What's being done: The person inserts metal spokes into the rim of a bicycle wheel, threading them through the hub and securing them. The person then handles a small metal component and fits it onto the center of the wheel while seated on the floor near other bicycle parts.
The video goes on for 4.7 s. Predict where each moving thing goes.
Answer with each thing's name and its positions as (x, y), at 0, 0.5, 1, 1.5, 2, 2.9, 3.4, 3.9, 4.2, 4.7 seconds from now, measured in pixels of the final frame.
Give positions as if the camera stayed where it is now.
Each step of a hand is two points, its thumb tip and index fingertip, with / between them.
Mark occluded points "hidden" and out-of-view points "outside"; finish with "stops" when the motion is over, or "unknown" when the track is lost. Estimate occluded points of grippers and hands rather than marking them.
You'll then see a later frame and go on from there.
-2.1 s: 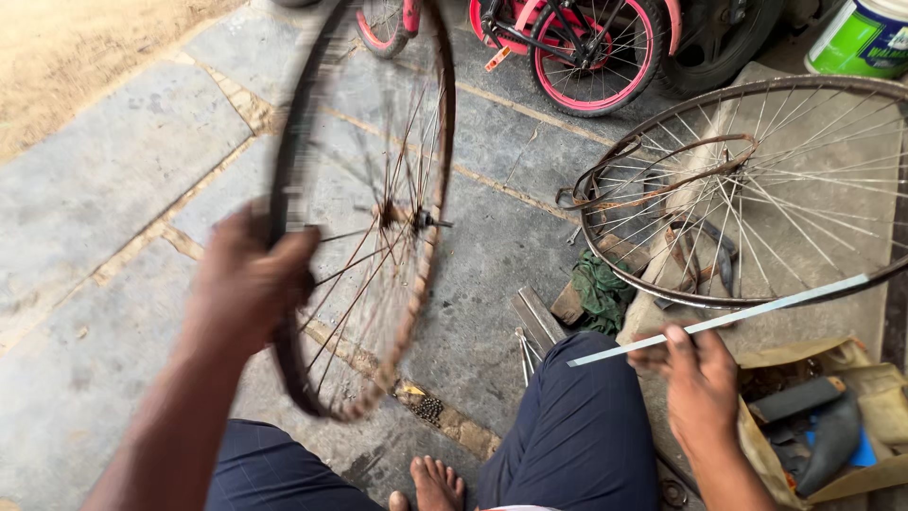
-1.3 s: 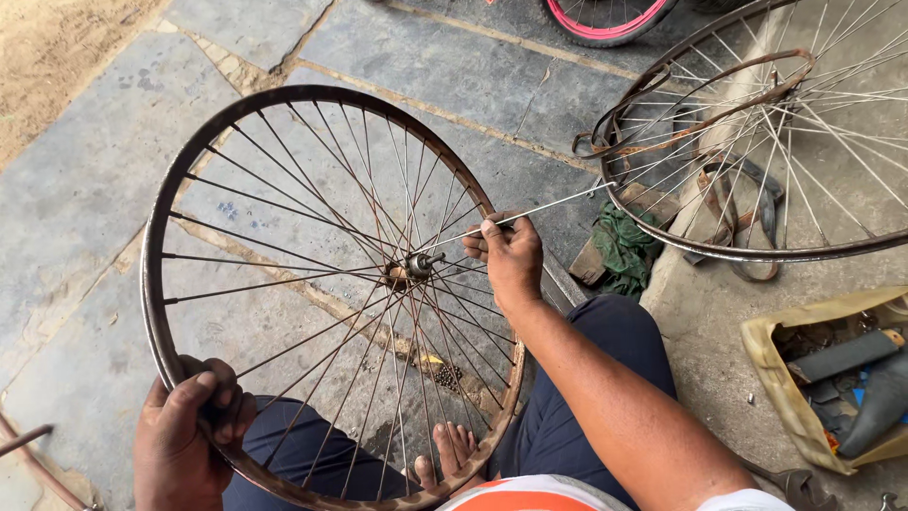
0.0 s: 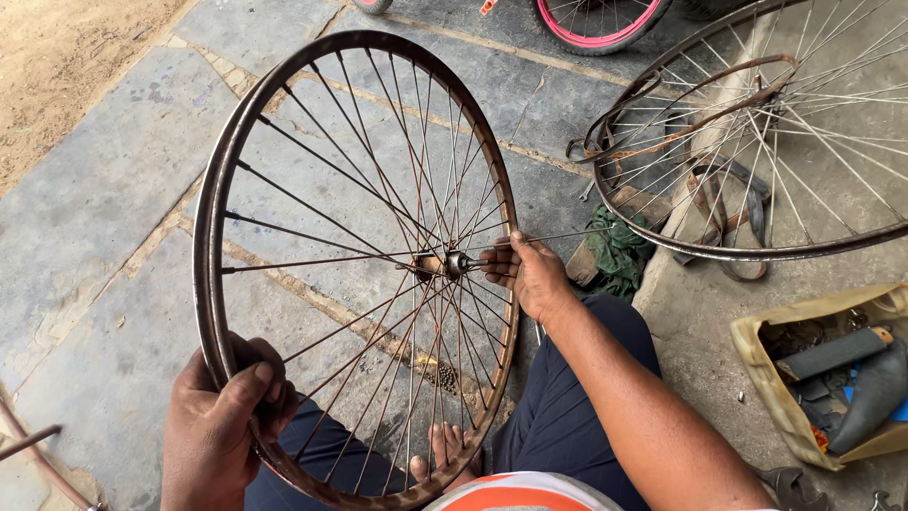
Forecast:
rusty spoked bicycle wheel: (362, 273) (367, 274) (375, 273) (383, 270) (398, 272) (403, 268) (406, 269) (422, 266) (405, 267) (364, 270)
silver metal spoke: (532, 240) (541, 252) (546, 261) (557, 269) (547, 287) (398, 259) (411, 196) (431, 170) (425, 178) (317, 212)
left hand: (264, 364)/(261, 370) (263, 384)/(253, 386) (285, 411)/(265, 419) (299, 419)/(282, 422) (324, 435)/(312, 435) (329, 240)/(338, 243) (257, 71)/(360, 111) outside/(426, 29) (439, 91)/(433, 71) (262, 153)/(321, 124)
right hand: (516, 232)/(501, 242) (518, 245)/(502, 254) (527, 253)/(512, 264) (547, 259)/(524, 268) (527, 278)/(506, 273) (505, 297)/(498, 272) (508, 297)/(500, 271) (497, 320)/(498, 279) (534, 113)/(559, 15) (400, 112)/(384, 111)

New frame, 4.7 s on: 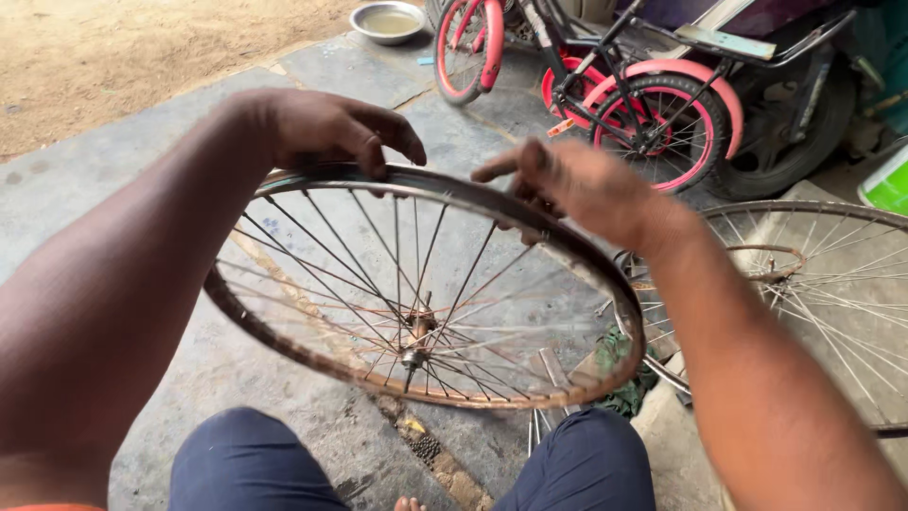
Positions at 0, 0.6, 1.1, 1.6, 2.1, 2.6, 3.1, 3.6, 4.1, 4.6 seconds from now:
rusty spoked bicycle wheel: (423, 291) (394, 328) (354, 326) (397, 355) (399, 368) (397, 371) (401, 367) (404, 366) stops
silver metal spoke: (396, 234) (414, 235) (395, 278) (428, 328) (381, 366) (370, 373) (370, 364) (375, 364) (378, 357) (380, 353)
left hand: (378, 178)/(420, 170) (307, 195)/(289, 217) (278, 177)/(298, 196) (343, 213)/(355, 198) (313, 260)/(337, 262) (311, 364)/(348, 327) (315, 380)/(337, 329) (324, 370)/(344, 319) (327, 347)/(355, 317) (329, 336)/(354, 315)
right hand: (501, 181)/(481, 176) (403, 206)/(414, 212) (397, 282)/(394, 275) (435, 337)/(422, 324) (372, 411)/(332, 372) (334, 386)/(338, 367) (333, 376)/(342, 362) (345, 372)/(354, 366) (350, 366)/(354, 355) (350, 367)/(350, 345)

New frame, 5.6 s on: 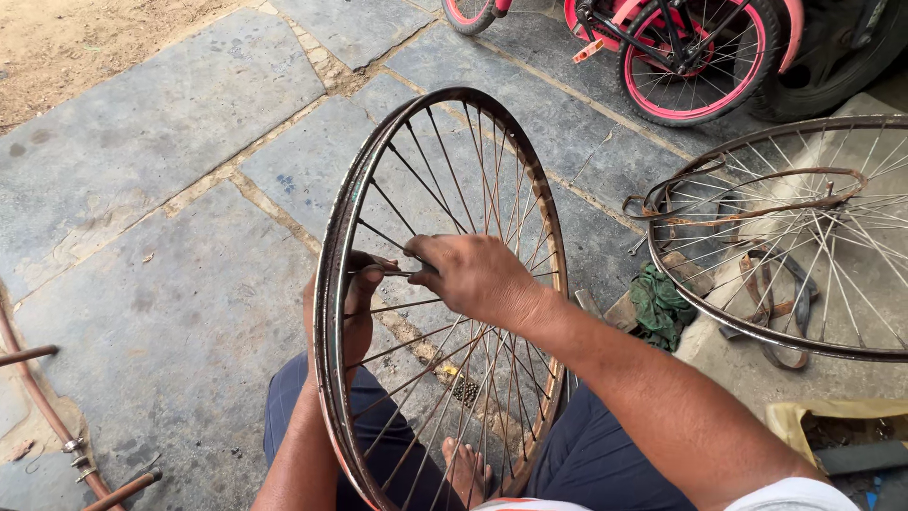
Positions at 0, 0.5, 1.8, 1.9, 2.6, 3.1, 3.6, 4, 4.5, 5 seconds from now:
rusty spoked bicycle wheel: (443, 305) (443, 303) (441, 298) (446, 301) (516, 290) (516, 290) (503, 283) (478, 273) (460, 278) (463, 282)
silver metal spoke: (418, 275) (417, 277) (445, 215) (445, 217) (519, 226) (517, 203) (481, 268) (451, 270) (440, 261) (442, 274)
left hand: (379, 262)/(378, 265) (392, 268)/(388, 262) (329, 236)/(362, 212) (372, 255)/(364, 217) (493, 379)/(475, 287) (486, 399)/(467, 311) (420, 222)/(416, 189) (392, 252)/(417, 241) (435, 235)/(464, 256) (410, 259)/(437, 249)
right hand: (410, 281)/(411, 251) (424, 277)/(411, 239) (445, 238)/(444, 222) (443, 239)/(452, 219) (511, 238)/(524, 231) (522, 224)/(538, 216) (509, 292)/(506, 287) (483, 355)/(480, 337) (457, 382)/(450, 345) (460, 374)/(452, 343)

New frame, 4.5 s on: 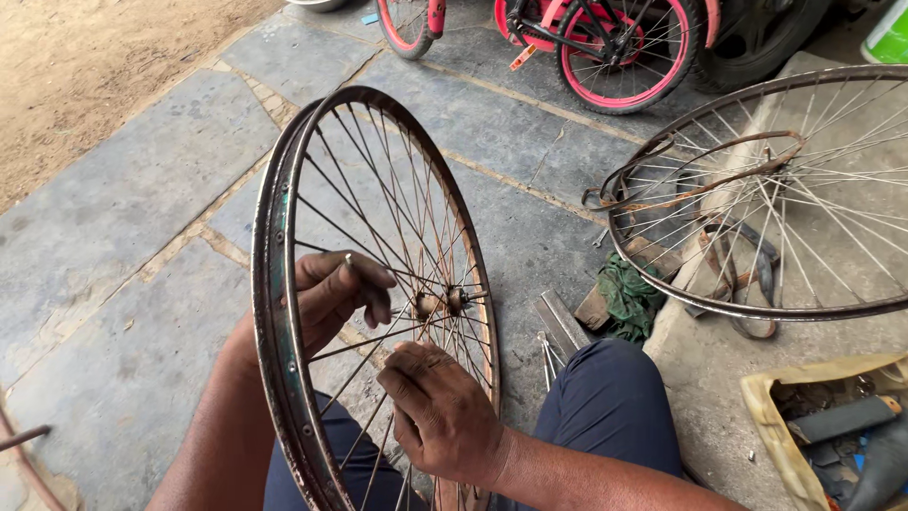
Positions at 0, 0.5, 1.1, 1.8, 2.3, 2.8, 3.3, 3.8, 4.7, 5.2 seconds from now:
rusty spoked bicycle wheel: (380, 305) (378, 310) (376, 272) (438, 268) (482, 303) (401, 327) (380, 330) (390, 329) (382, 336) (382, 337)
small silver spoke nipple: (751, 456) (751, 456) (751, 456) (710, 431) (632, 411) (349, 338) hidden hidden hidden hidden
left hand: (347, 267)/(385, 283) (317, 295)/(352, 281) (361, 309)/(389, 275) (468, 327)/(470, 297) (488, 340)/(502, 291) (439, 361)/(445, 302) (427, 366)/(434, 301) (437, 367)/(440, 300) (426, 372)/(436, 313) (427, 371)/(434, 314)
right hand: (396, 408)/(381, 373) (401, 399)/(386, 370) (429, 402)/(414, 358) (699, 440)/(711, 440) (740, 415)/(753, 401) (443, 310)/(442, 286) (407, 329)/(392, 309) (421, 318)/(413, 294) (424, 337)/(412, 314) (420, 346)/(402, 314)

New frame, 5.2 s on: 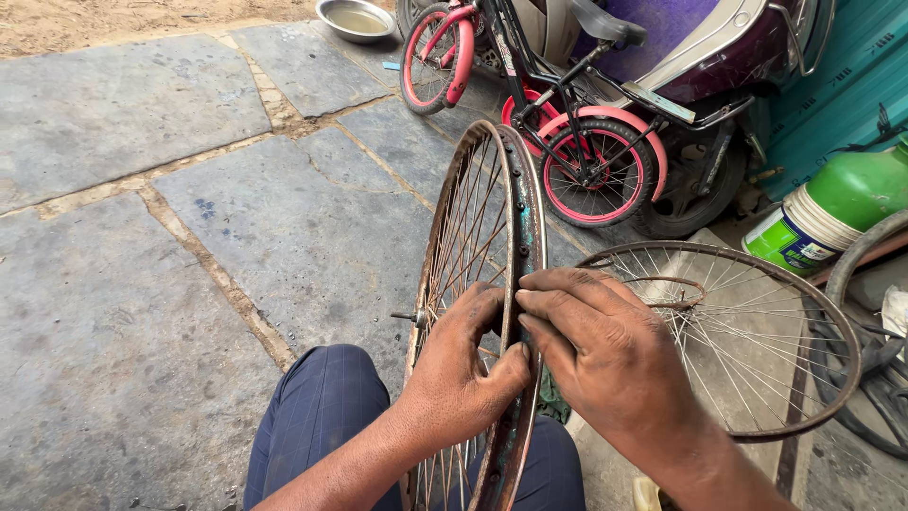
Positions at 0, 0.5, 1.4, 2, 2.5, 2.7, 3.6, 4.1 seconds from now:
rusty spoked bicycle wheel: (474, 321) (471, 316) (481, 314) (435, 284) (349, 292) (351, 275) (470, 294) (380, 294)
silver metal spoke: hidden hidden hidden hidden hidden hidden (452, 305) (341, 311)
round metal spoke key: (729, 482) (729, 482) (729, 482) (729, 482) (729, 482) (729, 482) (573, 315) (468, 266)
left hand: (521, 354)/(523, 311) (509, 303)/(530, 304) (526, 309)/(533, 299) (436, 267)/(433, 261) (425, 402)/(418, 398) (386, 483)/(375, 480) (425, 265)/(403, 237) (271, 283)/(267, 258)
right hand: (530, 329)/(529, 299) (535, 312)/(524, 284) (561, 324)/(555, 297) (555, 319)/(557, 272) outside outside (461, 363)/(477, 341) (351, 341)/(363, 307)

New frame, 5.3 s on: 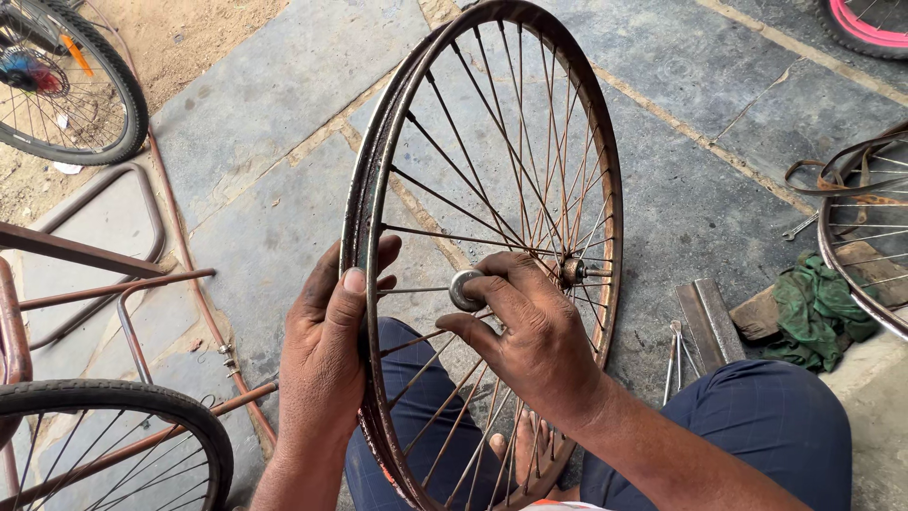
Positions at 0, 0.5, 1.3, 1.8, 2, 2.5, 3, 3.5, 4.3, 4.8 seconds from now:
rusty spoked bicycle wheel: (482, 263) (486, 263) (490, 266) (487, 263) (487, 273) (482, 270) (490, 275) (488, 278) (491, 279) (492, 304)
round metal spoke key: (468, 291) (477, 290) (457, 291) (390, 292) (386, 292) (372, 296) (382, 307) (384, 283) (392, 308) (426, 323)
left hand: (356, 273)/(366, 231) (364, 274)/(375, 231) (365, 276)/(377, 233) (346, 275)/(374, 240) (342, 281)/(362, 243) (331, 278)/(353, 243) (341, 282)/(361, 249) (341, 287)/(366, 250) (353, 284)/(367, 244) (373, 285)/(391, 234)
right hand: (442, 326)/(467, 290) (456, 318)/(479, 297) (447, 319)/(458, 294) (405, 278)/(383, 261) (378, 318)/(375, 272) (385, 328)/(383, 297) (379, 334)/(373, 289) (393, 331)/(382, 294) (373, 332)/(374, 288) (411, 331)/(396, 303)

